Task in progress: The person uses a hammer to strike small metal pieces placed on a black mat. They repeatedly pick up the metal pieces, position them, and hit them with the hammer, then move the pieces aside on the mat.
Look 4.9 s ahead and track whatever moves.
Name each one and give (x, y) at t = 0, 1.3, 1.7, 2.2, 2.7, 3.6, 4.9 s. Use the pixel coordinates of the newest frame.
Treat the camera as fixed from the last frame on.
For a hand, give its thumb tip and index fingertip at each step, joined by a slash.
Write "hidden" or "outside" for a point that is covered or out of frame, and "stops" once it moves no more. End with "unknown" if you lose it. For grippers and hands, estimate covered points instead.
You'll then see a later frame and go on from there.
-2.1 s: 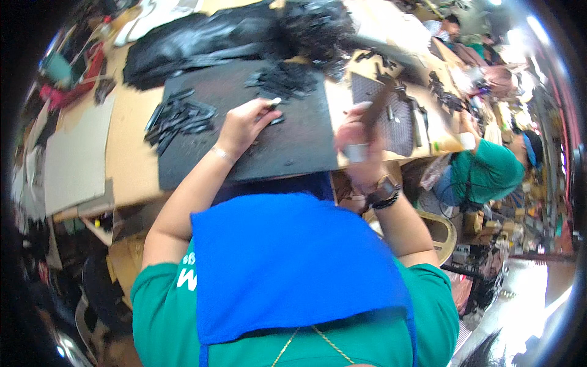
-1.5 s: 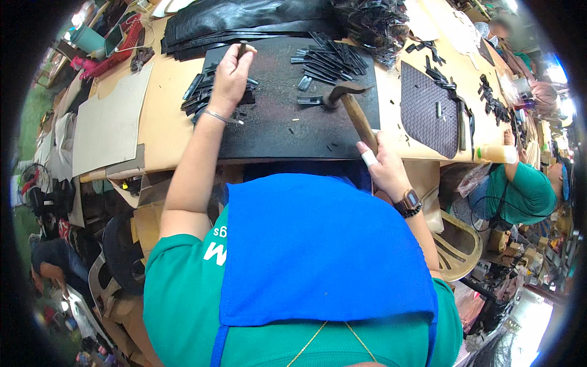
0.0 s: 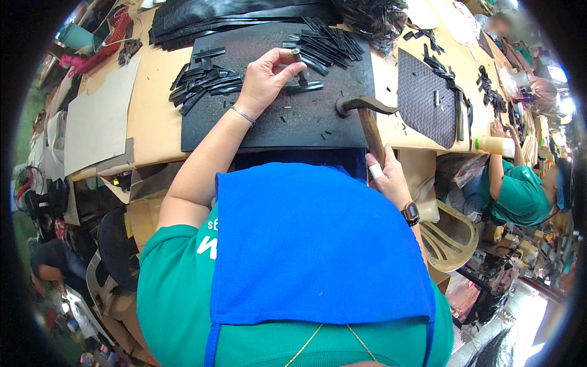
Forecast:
wooden-handled hammer: (369, 126) (431, 89) (364, 59) (349, 102) (361, 120) (332, 117) (367, 127)
metal punch tool: (300, 68) (316, 68) (314, 71) (264, 47) (288, 52) (225, 88) (284, 81)
small black strip: (305, 87) (314, 86) (312, 88) (301, 87) (297, 57) hidden hidden
small black strip: hidden hidden hidden hidden hidden (228, 95) (311, 90)
left hand: (300, 67)/(297, 59) (316, 79)/(311, 68) (318, 79)/(311, 70) (275, 54)/(275, 56) (299, 64)/(293, 56) (234, 97)/(228, 85) (292, 82)/(286, 77)
right hand: (366, 156)/(374, 154) (416, 97)/(407, 81) (378, 101)/(383, 88) (354, 135)/(363, 127) (362, 151)/(371, 143) (342, 146)/(349, 129) (369, 158)/(376, 147)

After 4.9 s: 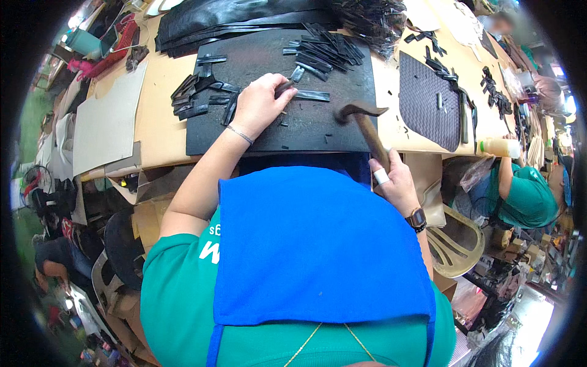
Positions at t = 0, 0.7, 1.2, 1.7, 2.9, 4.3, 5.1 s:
wooden-handled hammer: (368, 130) (377, 127) (377, 128) (534, 177) (360, 123) (347, 136) (379, 126)
metal punch tool: (284, 87) (306, 77) (311, 79) (318, 79) (294, 90) (295, 99) (307, 77)
left hand: (292, 88)/(286, 83) (312, 77)/(309, 69) (318, 84)/(316, 73) (322, 91)/(318, 79) (300, 98)/(296, 89) (300, 98)/(295, 91) (310, 82)/(308, 74)
right hand: (370, 162)/(378, 150) (373, 157)/(379, 148) (373, 157)/(380, 150) (489, 157)/(466, 128) (363, 154)/(372, 149) (355, 166)/(360, 149) (374, 159)/(378, 147)

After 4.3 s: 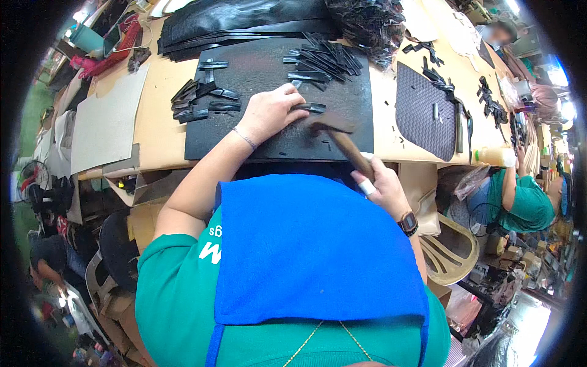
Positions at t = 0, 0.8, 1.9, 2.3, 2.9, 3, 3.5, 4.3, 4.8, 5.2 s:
wooden-handled hammer: (345, 145) (377, 136) (364, 99) (364, 102) (366, 132) (370, 136) (355, 129) (371, 128) stops
metal punch tool: (295, 106) (309, 86) (316, 89) (315, 94) (295, 101) (297, 95) (239, 74) (226, 82) (306, 93) (290, 78)
small black strip: (309, 107) (310, 106) (315, 104) (316, 107) (311, 106) (314, 103) (313, 71) stops
small black strip: hidden hidden hidden hidden hidden hidden hidden (233, 93) (309, 100) (300, 105)
left hand: (301, 106)/(296, 99) (311, 90)/(309, 82) (321, 99)/(319, 87) (319, 101)/(315, 92) (304, 105)/(298, 97) (306, 102)/(300, 94) (245, 81)/(245, 71) (237, 83)/(232, 78) (314, 98)/(307, 91) (295, 83)/(295, 80)
right hand: (352, 175)/(357, 158) (371, 168)/(375, 156) (377, 138)/(381, 127) (365, 144)/(373, 134) (366, 163)/(375, 158) (368, 165)/(375, 161) (355, 161)/(366, 152) (370, 159)/(376, 153) stops

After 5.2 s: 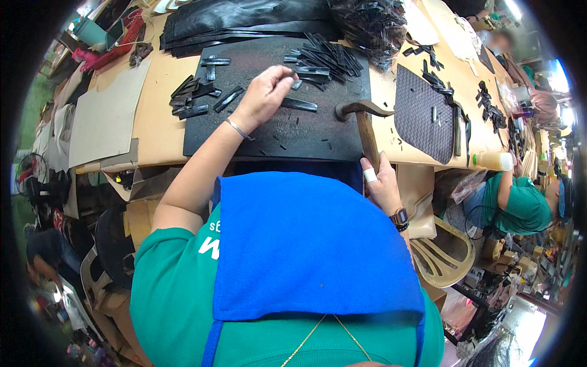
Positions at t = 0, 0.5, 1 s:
metal punch tool: (290, 78) (295, 86) (299, 88)
left hand: (295, 83)/(294, 80) (301, 88)/(298, 80) (304, 92)/(301, 84)

